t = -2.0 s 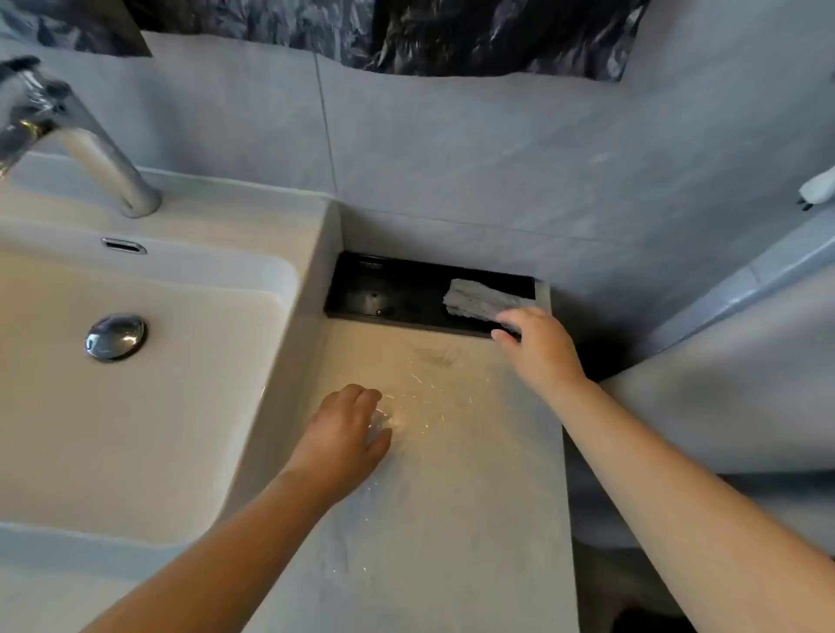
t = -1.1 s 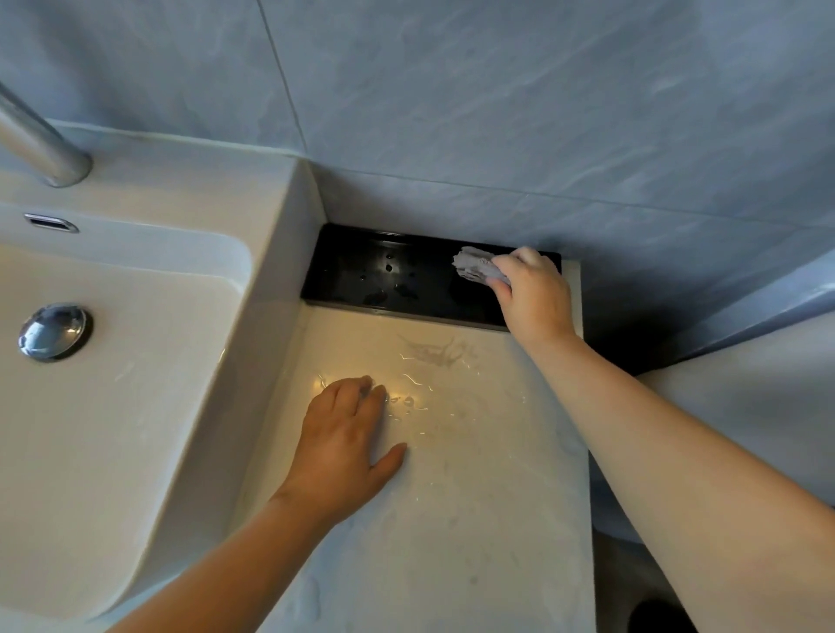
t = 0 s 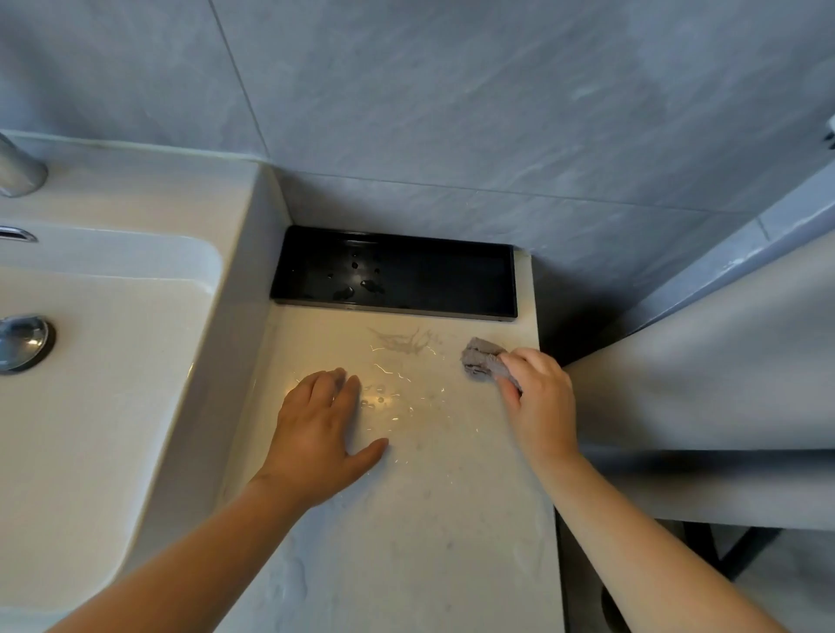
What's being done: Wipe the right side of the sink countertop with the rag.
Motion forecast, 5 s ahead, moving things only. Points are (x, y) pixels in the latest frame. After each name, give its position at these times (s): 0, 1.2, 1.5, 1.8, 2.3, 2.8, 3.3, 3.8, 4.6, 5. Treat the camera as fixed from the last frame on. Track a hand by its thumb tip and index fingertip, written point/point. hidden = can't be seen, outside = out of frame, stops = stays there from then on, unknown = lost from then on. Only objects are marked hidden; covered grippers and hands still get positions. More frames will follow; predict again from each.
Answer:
gray rag: (487, 360) (424, 404) (423, 363) (404, 320) (378, 395) (383, 320) (352, 385) (344, 347) (306, 442) (297, 317)
left hand: (388, 438)/(357, 374) (324, 467)/(290, 401) (326, 463)/(290, 396) (324, 464)/(291, 397) (310, 491)/(274, 420) (305, 504)/(269, 461) (308, 499)/(270, 461) (304, 503)/(270, 461) (295, 544)/(257, 484) (293, 544)/(258, 483)
right hand: (497, 375)/(498, 356) (438, 421)/(438, 401) (440, 374)/(435, 363) (420, 330)/(418, 317) (399, 408)/(393, 387) (397, 327)/(395, 319) (374, 399)/(369, 380) (363, 353)/(358, 341) (329, 442)/(322, 434) (318, 321)/(316, 316)

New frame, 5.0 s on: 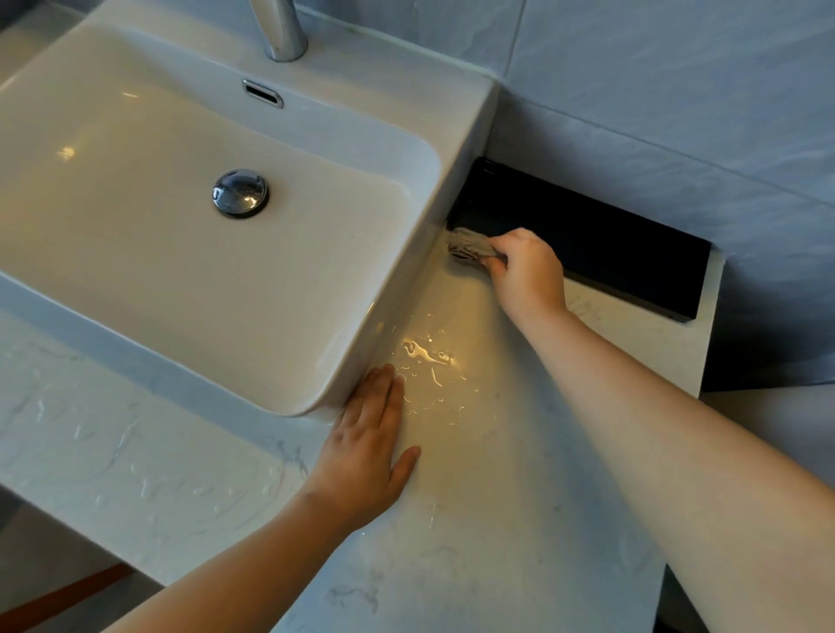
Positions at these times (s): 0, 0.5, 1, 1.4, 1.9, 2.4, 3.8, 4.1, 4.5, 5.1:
gray rag: (471, 245) (437, 320) (453, 251) (442, 260) (411, 328) (393, 385) (445, 400) (485, 412) (536, 354) (516, 452)
left hand: (417, 444)/(395, 382) (417, 441)/(395, 377) (383, 469)/(372, 425) (381, 475)/(370, 424) (377, 481)/(368, 426) (346, 497)/(345, 444) (350, 506)/(343, 445) (368, 515)/(367, 456) (411, 513)/(406, 465) (418, 523)/(407, 452)
right hand: (488, 256)/(484, 251) (456, 335)/(450, 319) (471, 264)/(466, 258) (440, 271)/(452, 282) (421, 342)/(424, 339) (393, 396)/(405, 372) (451, 420)/(454, 402) (492, 432)/(493, 420) (539, 371)/(545, 355) (525, 478)/(527, 462)

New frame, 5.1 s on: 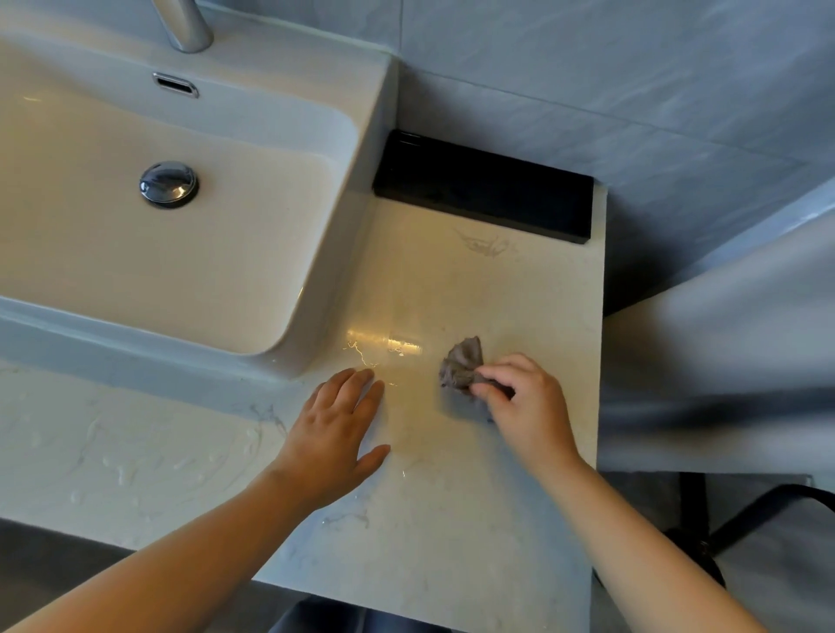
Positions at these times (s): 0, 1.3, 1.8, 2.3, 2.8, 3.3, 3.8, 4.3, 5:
gray rag: (465, 367) (574, 328) (556, 406) (534, 471) (546, 353) (481, 440) (499, 349) (455, 395) (443, 321)
left hand: (391, 442)/(373, 392) (430, 459)/(412, 405) (429, 478)/(408, 408) (434, 476)/(427, 387) (436, 477)/(422, 393) (395, 500)/(358, 430) (361, 527)/(313, 440) stops
right hand: (475, 385)/(475, 373) (585, 342)/(587, 329) (563, 426)/(566, 412) (542, 493)/(538, 479) (551, 365)/(555, 353) (484, 465)/(486, 450) (510, 363)/(510, 355) (461, 415)/(462, 403) (451, 332)/(451, 325)

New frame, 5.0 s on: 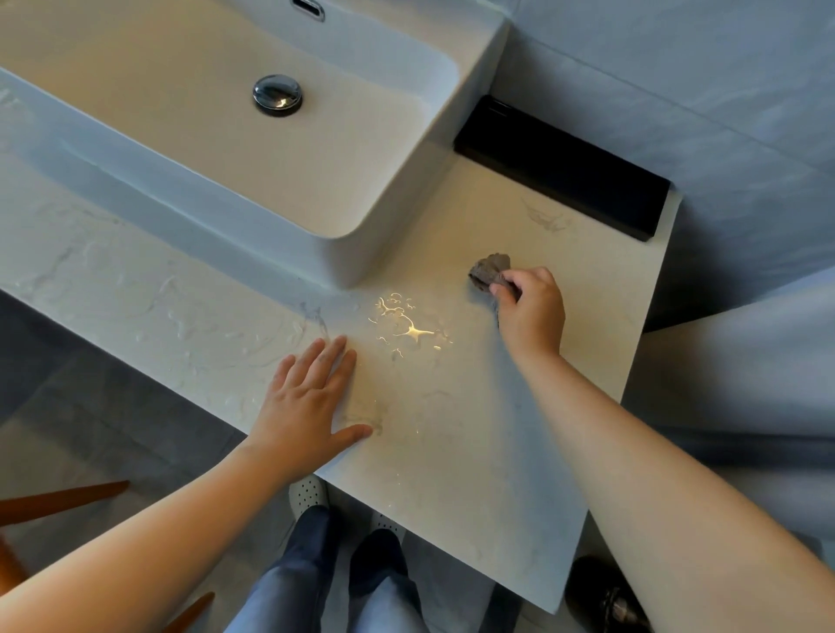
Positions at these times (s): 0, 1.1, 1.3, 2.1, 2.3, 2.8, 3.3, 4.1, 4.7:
gray rag: (492, 274) (444, 263) (441, 266) (411, 258) (414, 246) (357, 312) (390, 304) (400, 301) (400, 293)
left hand: (374, 424)/(350, 344) (306, 389)/(276, 322) (304, 392)/(276, 321) (307, 399)/(278, 331) (308, 397)/(278, 331) (306, 397)/(277, 331) (298, 399)/(275, 318) (302, 399)/(276, 318) (306, 400)/(277, 320)
right hand: (497, 286)/(498, 280) (451, 270)/(454, 265) (442, 277)/(448, 266) (418, 268)/(420, 259) (418, 260)/(422, 246) (366, 333)/(361, 315) (401, 302)/(404, 288) (410, 298)/(408, 300) (409, 333)/(415, 310)

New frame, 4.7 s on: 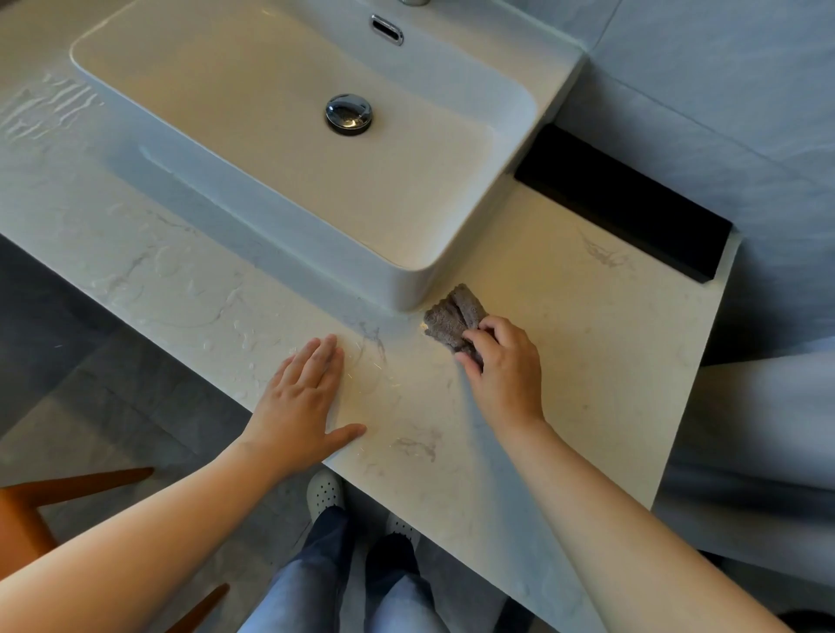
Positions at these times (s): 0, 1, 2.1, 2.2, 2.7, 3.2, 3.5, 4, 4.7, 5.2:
gray rag: (457, 320) (432, 322) (463, 414) (454, 430) (558, 396) (530, 491) (635, 472) (582, 517) (546, 625) (580, 482)
left hand: (368, 423)/(339, 340) (371, 416)/(339, 336) (398, 492)/(381, 420) (397, 495)/(382, 421) (398, 499)/(390, 409) (417, 552)/(422, 474) (422, 555)/(419, 474) (433, 564)/(421, 471) (439, 568)/(424, 466) (437, 569)/(425, 468)
right hand: (463, 360)/(471, 338) (452, 343)/(447, 333) (483, 440)/(482, 420) (477, 451)/(476, 429) (573, 422)/(577, 407) (554, 511)/(559, 490) (656, 501)/(660, 480) (602, 549)/(607, 529) outside/(567, 630) (597, 504)/(600, 487)

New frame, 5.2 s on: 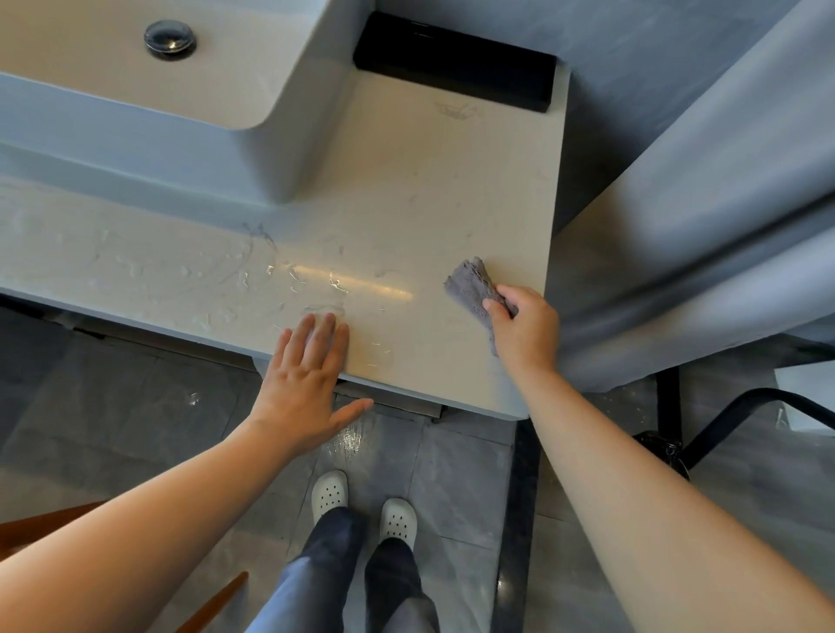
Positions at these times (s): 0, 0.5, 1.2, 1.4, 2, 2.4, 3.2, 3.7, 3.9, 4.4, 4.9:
gray rag: (475, 291) (410, 368) (443, 262) (402, 284) (346, 354) (390, 241) (273, 355) (340, 223) (296, 265) (255, 336) (281, 210)
left hand: (370, 397)/(339, 325) (328, 371)/(305, 321) (285, 363)/(251, 312) (286, 366)/(250, 312) (266, 367)/(249, 312) (258, 373)/(247, 317) (202, 339)/(176, 287) (197, 344)/(176, 286) (196, 346)/(178, 289) (188, 346)/(172, 280) (195, 342)/(171, 278)
right hand: (492, 301)/(493, 289) (430, 381)/(427, 365) (455, 270)/(460, 260) (418, 295)/(419, 291) (362, 357)/(364, 334) (401, 250)/(405, 243) (290, 357)/(286, 340) (355, 235)/(354, 243) (311, 274)/(317, 265) (271, 337)/(270, 325) (304, 213)/(302, 204)

